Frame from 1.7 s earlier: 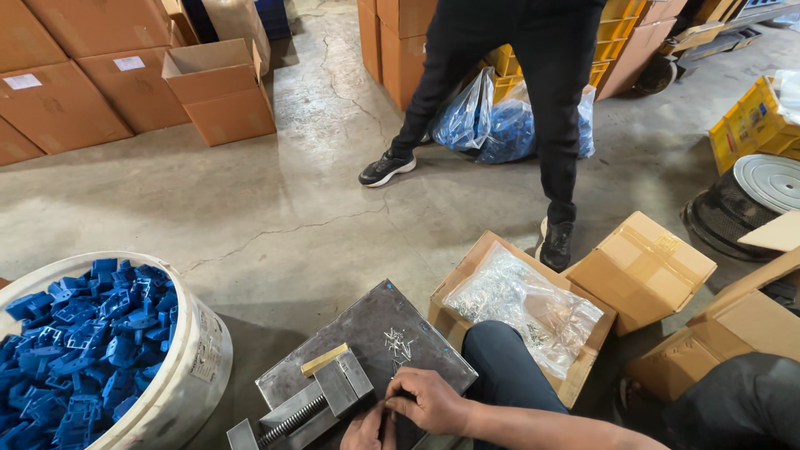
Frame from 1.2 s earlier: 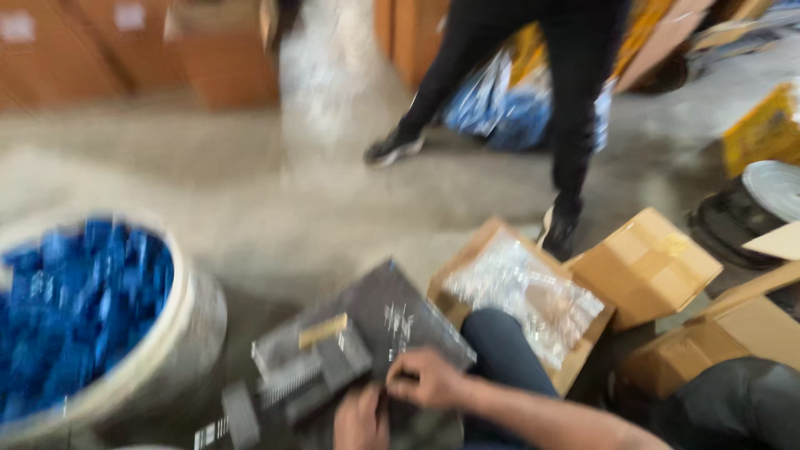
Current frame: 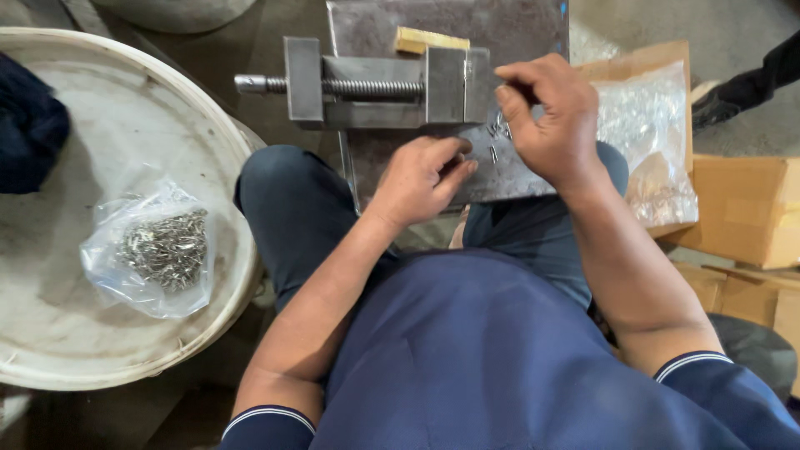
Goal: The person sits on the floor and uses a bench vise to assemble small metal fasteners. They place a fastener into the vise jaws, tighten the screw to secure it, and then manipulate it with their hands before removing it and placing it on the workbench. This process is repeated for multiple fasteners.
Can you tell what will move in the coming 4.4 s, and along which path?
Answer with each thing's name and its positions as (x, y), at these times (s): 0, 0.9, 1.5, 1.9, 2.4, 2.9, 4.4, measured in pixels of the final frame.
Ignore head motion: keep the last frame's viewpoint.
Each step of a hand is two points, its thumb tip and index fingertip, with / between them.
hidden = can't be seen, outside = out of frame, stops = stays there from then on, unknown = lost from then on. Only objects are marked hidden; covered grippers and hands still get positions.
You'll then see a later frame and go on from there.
small silver metal pin: hidden (491, 128) (477, 150) (471, 72) (467, 70) (469, 61) hidden
right hand: (501, 87)/(502, 75) (494, 137)/(499, 132) (485, 151)/(487, 145) (485, 71)/(490, 63) (476, 68)/(480, 62) (476, 59)/(483, 54) (500, 149)/(501, 135)

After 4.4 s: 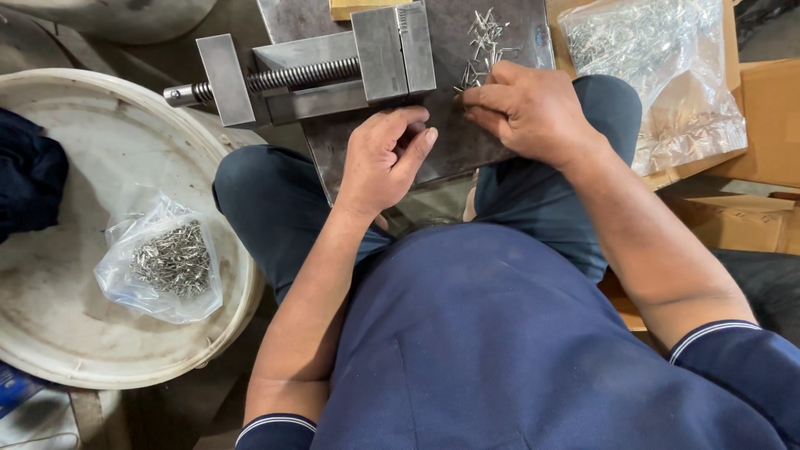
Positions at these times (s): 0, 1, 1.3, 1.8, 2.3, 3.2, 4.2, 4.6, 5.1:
threaded steel vise screw with handle: (262, 81) (262, 81) (262, 81) (262, 81) (262, 81) (280, 88) (286, 91) (259, 89) (259, 89)
small silver metal pin: (460, 91) (435, 123) (430, 124) (397, 30) hidden hidden hidden hidden hidden
small silver metal pin: hidden hidden hidden hidden hidden (474, 102) (482, 110) (440, 151) (430, 117)
left hand: (434, 134)/(424, 117) (436, 138)/(431, 126) (427, 139)/(426, 124) (425, 134)/(419, 115) (422, 134)/(415, 117) (182, 91)/(209, 84) (184, 102)/(188, 72) (409, 167)/(398, 148) (415, 126)/(410, 117)
right hand: (468, 115)/(466, 99) (443, 122)/(448, 114) (441, 124)/(444, 116) (405, 30)/(407, 20) (458, 56)/(455, 39) (480, 108)/(485, 103) (495, 105)/(501, 102) (455, 147)/(460, 141) (465, 106)/(464, 100)

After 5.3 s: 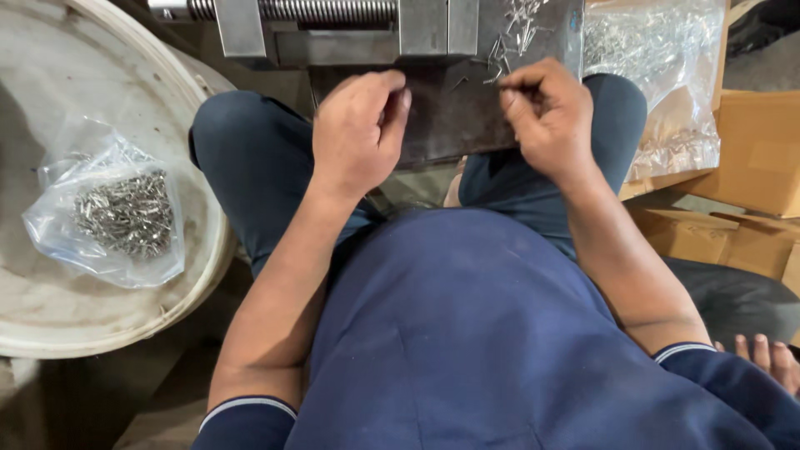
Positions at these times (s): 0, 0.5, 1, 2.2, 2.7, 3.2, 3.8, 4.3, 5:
small silver metal pin: (460, 81) (454, 100) (448, 117) (453, 8) (449, 12) hidden hidden hidden hidden
left hand: (411, 96)/(406, 85) (436, 112)/(423, 100) (446, 129)/(436, 125) (447, 125)/(437, 108) (449, 124)/(438, 109) (446, 117)/(437, 103) (469, 82)/(459, 62) (459, 79)/(462, 38) (451, 97)/(458, 67)
right hand: (504, 91)/(506, 84) (461, 101)/(481, 97) (457, 117)/(465, 110) (469, 7)/outside (470, 12)/(469, 1) (521, 56)/(520, 42) (509, 76)/(514, 68) (482, 63)/(479, 57) (472, 85)/(477, 78)

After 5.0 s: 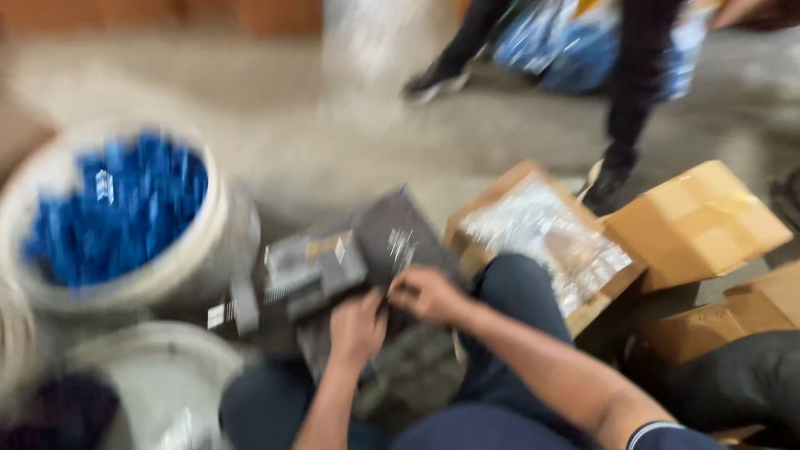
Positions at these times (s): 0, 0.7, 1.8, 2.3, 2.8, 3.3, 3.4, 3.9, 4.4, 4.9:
small silver metal pin: hidden hidden hidden (391, 289) (392, 293) (387, 299) (386, 301) (386, 297) (356, 282) (341, 280)
left hand: (383, 306)/(379, 288) (388, 324)/(378, 312) (385, 314)/(379, 307) (383, 312)/(377, 309) (389, 313)/(377, 301) (389, 315)/(383, 317) (388, 316)/(382, 318) (383, 316)/(379, 313) (389, 311)/(382, 304) (392, 312)/(385, 311)
right hand: (388, 295)/(391, 289) (343, 275)/(349, 271) (385, 278)/(385, 273) (398, 293)/(394, 283) (397, 295)/(399, 290) (391, 298)/(394, 294) (393, 299)/(396, 294) (399, 295)/(399, 288) (363, 278)/(363, 274) (344, 276)/(340, 273)

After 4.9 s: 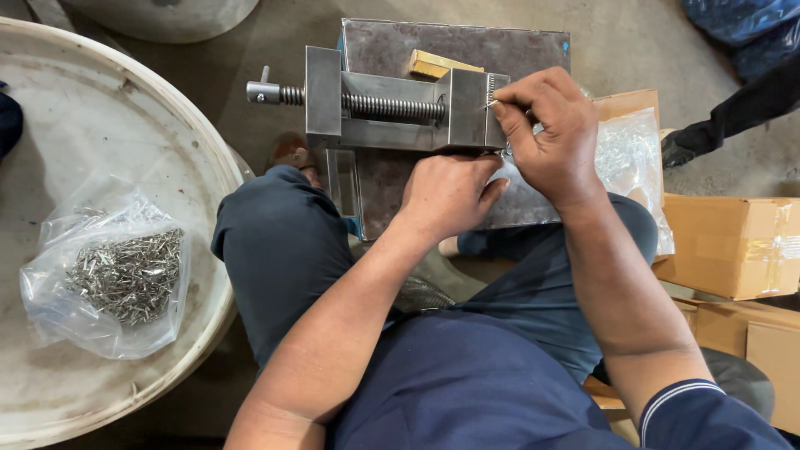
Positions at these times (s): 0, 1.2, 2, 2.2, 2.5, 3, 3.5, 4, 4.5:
small silver metal pin: hidden hidden hidden hidden (496, 172) (499, 103) (493, 98) hidden hidden
left hand: (505, 183)/(492, 176) (487, 174)/(491, 158) (481, 181)/(489, 162) (482, 182)/(492, 165) (481, 186)/(480, 182) (498, 184)/(485, 174) (499, 185)/(483, 177) (499, 181)/(487, 170) (498, 176)/(492, 165)
right hand: (498, 102)/(500, 93) (502, 174)/(501, 161) (498, 178)/(500, 168) (500, 178)/(504, 172) (503, 179)/(507, 173) (510, 105)/(516, 103) (501, 98)/(508, 94) (516, 109)/(516, 95) (528, 160)/(533, 150)

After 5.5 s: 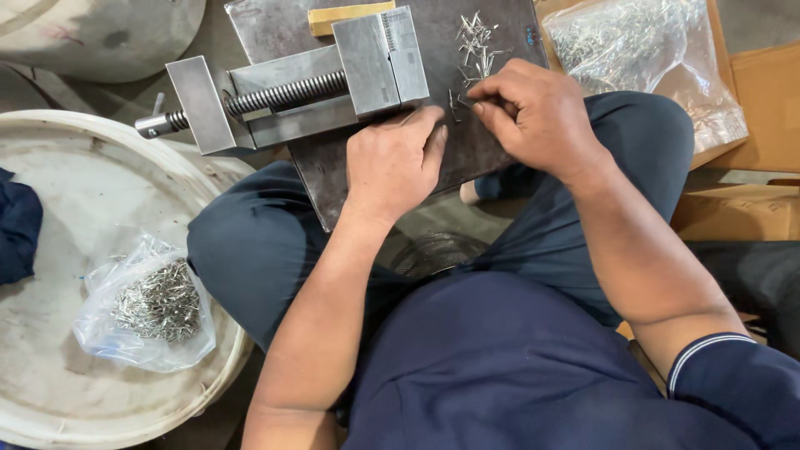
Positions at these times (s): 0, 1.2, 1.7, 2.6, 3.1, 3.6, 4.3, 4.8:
small silver metal pin: hidden (455, 102) (450, 101) (447, 110) (445, 111) (395, 56) hidden hidden
left hand: (444, 128)/(440, 119) (450, 130)/(445, 115) (477, 148)/(440, 133) (455, 145)/(442, 137) (437, 133)/(442, 115) (449, 138)/(440, 123) (452, 138)/(443, 122) (439, 131)/(427, 134)
right hand: (477, 108)/(476, 94) (467, 107)/(464, 94) (459, 109)/(460, 101) (457, 111)/(462, 108) (459, 114)/(461, 108) (406, 50)/(409, 43) (419, 54)/(412, 40) (484, 105)/(483, 92)

